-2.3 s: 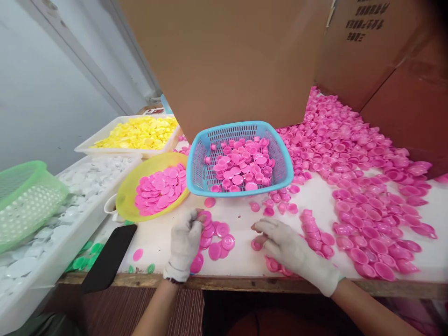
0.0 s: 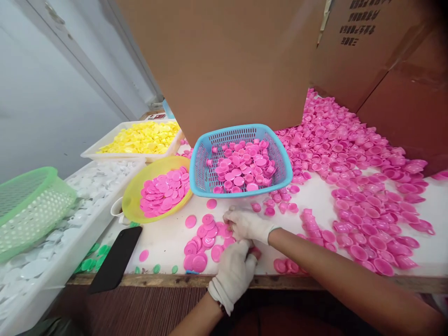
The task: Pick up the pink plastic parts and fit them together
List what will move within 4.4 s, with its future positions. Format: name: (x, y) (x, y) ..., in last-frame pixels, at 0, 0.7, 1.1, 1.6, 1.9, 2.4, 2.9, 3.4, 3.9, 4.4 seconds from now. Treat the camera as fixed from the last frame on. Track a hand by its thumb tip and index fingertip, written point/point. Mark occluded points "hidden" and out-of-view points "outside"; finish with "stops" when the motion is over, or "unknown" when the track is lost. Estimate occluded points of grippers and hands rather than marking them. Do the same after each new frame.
pink plastic disc: hidden hidden hidden (226, 225) (254, 249) (256, 253) (253, 246) hidden hidden hidden
pink plastic disc: hidden hidden hidden hidden (232, 230) (232, 230) (232, 230) (234, 237) (237, 232) (251, 238)
pink plastic cup piece: hidden hidden hidden hidden hidden hidden hidden hidden (261, 221) (254, 229)
left hand: (255, 254)/(257, 253) (213, 228)/(213, 233) (212, 234)/(215, 234) (226, 225)/(229, 229) (253, 247)/(250, 248) (253, 249)/(251, 246) (254, 256)/(251, 247) (233, 240)/(236, 234) (238, 231)/(240, 233) (253, 236)/(248, 238)
right hand: (228, 225)/(228, 227) (221, 235)/(217, 229) (234, 229)/(228, 227) (237, 221)/(235, 226) (259, 248)/(258, 247) (254, 249)/(253, 248) (254, 250)/(254, 248) (276, 204)/(269, 190) (261, 222)/(259, 224) (254, 234)/(257, 241)

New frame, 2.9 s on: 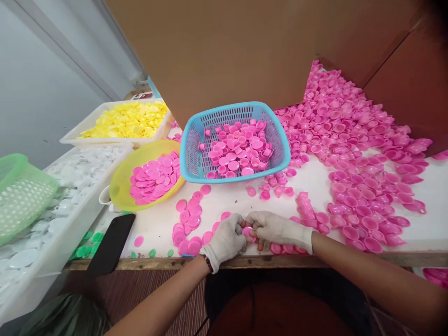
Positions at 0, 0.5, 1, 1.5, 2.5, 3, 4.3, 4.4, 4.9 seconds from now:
pink plastic disc: (226, 217) (228, 224) (232, 219) (246, 225) (256, 228) (255, 229) hidden hidden hidden
pink plastic cup piece: hidden hidden (256, 208) (248, 216) hidden hidden hidden hidden hidden
pink plastic disc: hidden hidden hidden hidden (218, 229) (218, 229) (226, 231) (237, 224) (256, 218)
left hand: (248, 241)/(245, 233) (228, 227)/(230, 221) (232, 218)/(235, 220) (247, 223)/(242, 224) (261, 223)/(251, 225) (261, 236)/(253, 224) (227, 228)/(225, 229) (237, 223)/(233, 223) (256, 216)/(253, 216)
right hand: (249, 236)/(248, 234) (272, 191)/(265, 177) (256, 209)/(254, 211) (249, 221)/(251, 228) (251, 228)/(253, 229) unknown

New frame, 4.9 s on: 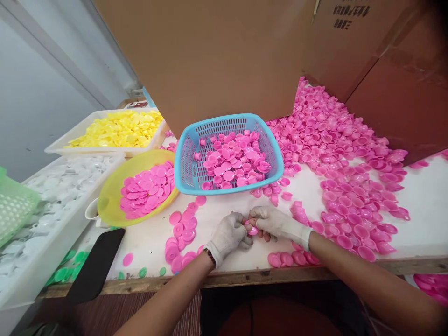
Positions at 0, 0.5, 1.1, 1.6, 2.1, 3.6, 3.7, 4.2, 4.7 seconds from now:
pink plastic disc: hidden hidden hidden (234, 237) (257, 240) hidden hidden hidden hidden
pink plastic disc: hidden hidden (219, 259) (219, 259) (219, 259) hidden (233, 222) (257, 231) (259, 231)
left hand: (252, 226)/(249, 225) (255, 232)/(248, 223) (202, 253)/(209, 249) (235, 234)/(230, 232) (259, 236)/(254, 236) (271, 268)/(268, 254) (258, 258)/(257, 246) (257, 230)/(255, 234) (257, 234)/(253, 225)
right hand: (251, 223)/(253, 227) (249, 224)/(250, 225) (266, 200)/(257, 185) (261, 233)/(254, 233) (259, 234)/(257, 237) unknown

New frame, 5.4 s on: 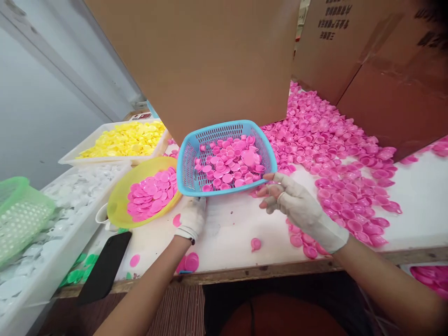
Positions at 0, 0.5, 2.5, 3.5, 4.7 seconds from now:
pink plastic cup piece: hidden hidden (216, 223) hidden (213, 237)
left hand: (205, 206)/(208, 201) (244, 229)/(241, 229) (192, 212)/(197, 208) (255, 220)/(248, 218) (215, 241)/(216, 230)
right hand: (268, 197)/(262, 187) (256, 230)/(251, 229) (264, 204)/(253, 202) (249, 218)/(251, 219) (279, 191)/(271, 188)

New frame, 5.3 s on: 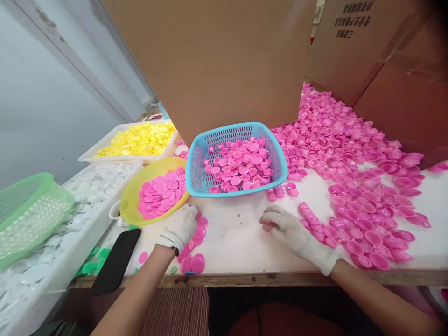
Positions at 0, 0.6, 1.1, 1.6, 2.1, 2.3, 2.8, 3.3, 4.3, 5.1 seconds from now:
pink plastic disc: hidden hidden (269, 235) (269, 236) (268, 245) hidden hidden hidden hidden hidden
pink plastic disc: hidden hidden (212, 224) (212, 224) (212, 224) (215, 225) (225, 227) (266, 230) (264, 227) hidden
left hand: (194, 217)/(197, 218) (211, 214)/(210, 211) (270, 233)/(266, 233) (271, 234)/(265, 231) (259, 238)/(256, 232) (216, 222)/(219, 218) (225, 225)/(224, 229) (268, 226)/(262, 228) (270, 235)/(264, 226) (206, 231)/(206, 231)
right hand: (269, 226)/(263, 228) (269, 232)/(263, 229) (269, 234)/(271, 236) (267, 235)/(268, 233) (268, 236)/(269, 240) (295, 193)/(285, 182) (272, 220)/(263, 216) (268, 230)/(267, 229) (262, 228)/(262, 226) (300, 193)/(291, 188)

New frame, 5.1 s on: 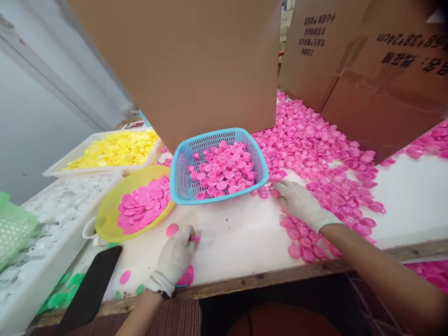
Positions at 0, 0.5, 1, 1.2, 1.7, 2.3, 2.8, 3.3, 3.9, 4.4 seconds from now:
pink plastic disc: (195, 239) (240, 243) (256, 232) (256, 229) (256, 230) (255, 188) hidden hidden hidden hidden
pink plastic cup piece: (274, 192) (255, 236) hidden hidden hidden hidden hidden hidden hidden hidden
pink plastic disc: hidden hidden hidden hidden hidden hidden hidden (240, 236) (260, 240) (259, 239)
pink plastic cup piece: hidden (253, 202) (253, 202) (253, 202) (253, 202) (254, 206) (254, 209) (258, 237) hidden hidden
left hand: (194, 240)/(194, 241) (242, 241)/(236, 240) (257, 229)/(251, 230) (259, 227)/(250, 228) (262, 231)/(253, 227) (199, 229)/(203, 226) (173, 231)/(174, 230) (241, 233)/(236, 232) (261, 234)/(257, 236) (265, 249)/(258, 237)
right hand: (282, 193)/(273, 189) (259, 235)/(261, 239) (257, 230)/(255, 231) (256, 227)/(254, 229) (253, 226)/(255, 226) (268, 198)/(262, 193) (256, 209)/(252, 212) (256, 222)/(258, 227) (260, 236)/(259, 238) (258, 237)/(260, 239)

